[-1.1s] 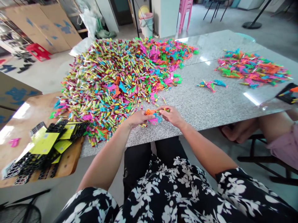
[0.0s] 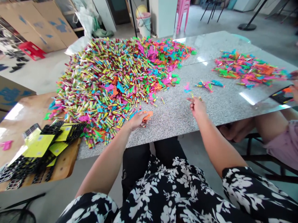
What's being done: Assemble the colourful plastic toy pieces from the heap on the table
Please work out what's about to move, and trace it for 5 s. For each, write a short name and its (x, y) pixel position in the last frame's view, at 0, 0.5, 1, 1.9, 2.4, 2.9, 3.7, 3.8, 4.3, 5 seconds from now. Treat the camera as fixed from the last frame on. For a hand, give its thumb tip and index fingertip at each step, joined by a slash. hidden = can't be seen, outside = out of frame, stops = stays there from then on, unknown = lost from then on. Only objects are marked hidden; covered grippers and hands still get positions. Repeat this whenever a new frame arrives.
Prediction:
pink plastic toy gun: (187, 87) (209, 85) stops
orange plastic toy gun: (148, 115) (156, 119) (155, 121) (155, 120) (155, 123) (189, 87) stops
blue plastic toy gun: hidden hidden hidden hidden hidden (141, 115) (145, 113) (146, 111) (152, 111) (152, 109)
yellow candy tube: hidden hidden hidden hidden hidden (185, 106) (162, 116) (158, 114) stops
left hand: (151, 113)/(149, 117) (157, 118)/(154, 121) (156, 118)/(153, 121) (156, 118)/(155, 120) (158, 120)/(156, 123) (142, 118)/(136, 114) (146, 117)/(146, 112) (148, 115)/(147, 112) (153, 116)/(153, 107) (153, 114)/(154, 105)
right hand: (187, 97)/(187, 100) (158, 104)/(156, 112) (156, 110)/(155, 113) (157, 115)/(154, 113) (159, 119)/(157, 117) (185, 98)/(185, 101) (164, 113)/(167, 114) (161, 114)/(163, 113) (160, 114)/(156, 114) (161, 113)/(159, 115)

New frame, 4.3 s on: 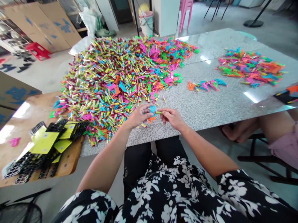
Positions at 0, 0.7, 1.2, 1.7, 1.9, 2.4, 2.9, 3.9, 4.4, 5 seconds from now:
blue plastic toy gun: (153, 110) (154, 108) (156, 112) (159, 116) (201, 85) (201, 85) (201, 85) hidden hidden hidden
yellow candy tube: (159, 112) (160, 114) (160, 117) (165, 118) (198, 94) hidden hidden hidden hidden hidden
blue plastic toy gun: hidden hidden hidden (137, 114) (134, 115) (138, 110) (141, 107) (167, 103) (207, 89) (207, 89)
orange plastic toy gun: hidden hidden hidden hidden hidden hidden hidden hidden (160, 85) (134, 93)
left hand: (155, 115)/(154, 106) (155, 112)/(155, 103) (156, 116)/(157, 108) (159, 120)/(158, 112) (139, 114)/(135, 110) (143, 111)/(141, 111) (147, 108)/(144, 109) (155, 104)/(153, 102) (158, 90)/(158, 85) (138, 98)/(139, 100)
right hand: (161, 113)/(157, 113) (163, 111)/(160, 113) (162, 114)/(160, 116) (169, 113)/(167, 115) (192, 98)/(189, 97) (158, 101)/(160, 102) (151, 110)/(152, 111) (176, 100)/(175, 101) (176, 97)/(175, 95) (164, 105)/(164, 103)

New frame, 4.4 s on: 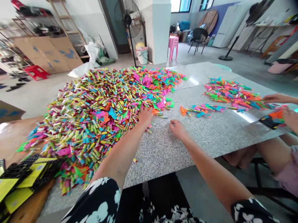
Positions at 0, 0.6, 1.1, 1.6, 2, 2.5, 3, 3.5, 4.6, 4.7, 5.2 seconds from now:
orange plastic toy gun: (154, 111) (129, 123) (144, 144) (147, 147) (147, 147) (153, 154) (183, 108) stops
green plastic toy gun: hidden (126, 142) (125, 166) (126, 169) (129, 166) (137, 167) (136, 153) (140, 149) (148, 142) (148, 143) (146, 142)
left hand: (153, 115)/(153, 111) (130, 128)/(132, 129) (138, 150)/(132, 155) (141, 154)/(136, 159) (142, 151)/(141, 156) (149, 158)/(146, 160) (137, 147)/(134, 136) (141, 141)/(136, 132) (139, 139)/(134, 140) (139, 139)/(135, 140) (141, 137)/(136, 136)
right hand: (171, 124)/(170, 121) (159, 132)/(160, 130) (143, 143)/(143, 139) (146, 146)/(146, 146) (147, 149)/(148, 148) (157, 153)/(158, 152) (155, 144)/(156, 144) (147, 143)/(151, 144) (149, 153)/(151, 152) (149, 153)/(151, 153) (150, 147)/(151, 150)

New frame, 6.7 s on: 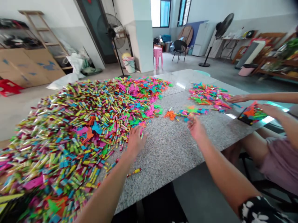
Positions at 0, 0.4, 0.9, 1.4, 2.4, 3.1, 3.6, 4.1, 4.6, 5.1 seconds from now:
green plastic toy gun: hidden hidden hidden (120, 148) (121, 159) (124, 162) (128, 162) (139, 163) (164, 123) (164, 123)
green plastic toy gun: hidden hidden hidden hidden hidden hidden hidden hidden (150, 151) (142, 158)
left hand: (147, 135)/(144, 128) (146, 138)/(146, 129) (130, 154)/(134, 147) (116, 153)/(115, 150) (128, 162)/(128, 156) (132, 169)/(128, 166) (135, 175)/(129, 175) (146, 175)/(143, 172) (149, 179)/(146, 167) (144, 163)/(143, 151)
right hand: (191, 119)/(189, 120) (152, 115)/(154, 109) (143, 137)/(141, 131) (144, 147)/(143, 147) (131, 159)/(132, 154) (136, 163)/(136, 158) (136, 167)/(135, 165) (143, 164)/(142, 163) (153, 153)/(155, 152) (145, 161)/(146, 161)

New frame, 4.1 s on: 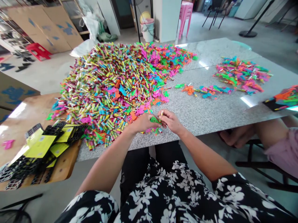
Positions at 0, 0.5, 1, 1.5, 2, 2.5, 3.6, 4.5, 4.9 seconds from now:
green plastic toy gun: (155, 120) (180, 93) stops
green plastic toy gun: hidden (163, 114) (156, 117) (158, 114) (159, 110) (157, 114) (150, 107) (138, 118) (144, 114)
pink plastic toy gun: hidden hidden hidden hidden (165, 111) (165, 116) (174, 107) (200, 97) (200, 97)
left hand: (161, 125)/(158, 124) (161, 132)/(158, 124) (158, 120)/(158, 112) unknown
right hand: (160, 117)/(159, 117) (166, 116)/(167, 116) (159, 120)/(159, 120) (160, 131)/(159, 129) (172, 109)/(174, 109) (166, 113)/(164, 112) (182, 107)/(181, 107) (150, 114)/(149, 113) (151, 115)/(151, 115)

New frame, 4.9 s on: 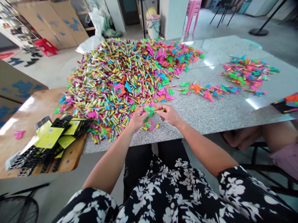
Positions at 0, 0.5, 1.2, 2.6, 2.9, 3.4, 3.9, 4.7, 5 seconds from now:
green plastic toy gun: (149, 111) (151, 109) (156, 116) hidden hidden hidden hidden hidden hidden
blue plastic toy gun: hidden hidden hidden (145, 103) (140, 102) (151, 107) (156, 112) (158, 115) (159, 117)
pink plastic toy gun: hidden hidden hidden hidden hidden hidden (141, 120) (145, 119) (147, 122)
yellow candy tube: hidden hidden hidden hidden (157, 110) (158, 105) (160, 104) (162, 110) (162, 112)
left hand: (149, 113)/(148, 113) (153, 113)/(151, 114) (159, 120)/(158, 121) (145, 109)/(142, 102) (140, 106)/(139, 107) (150, 109)/(148, 107) (153, 114)/(149, 114) (155, 115)/(153, 112) (156, 117)/(154, 114)
right hand: (157, 112)/(156, 111) (159, 113)/(158, 112) (161, 120)/(162, 118) (154, 126)/(153, 126) (155, 112)/(156, 114) (156, 107)/(157, 108) (160, 103)/(164, 103) (164, 109)/(163, 109) (163, 112)/(163, 111)

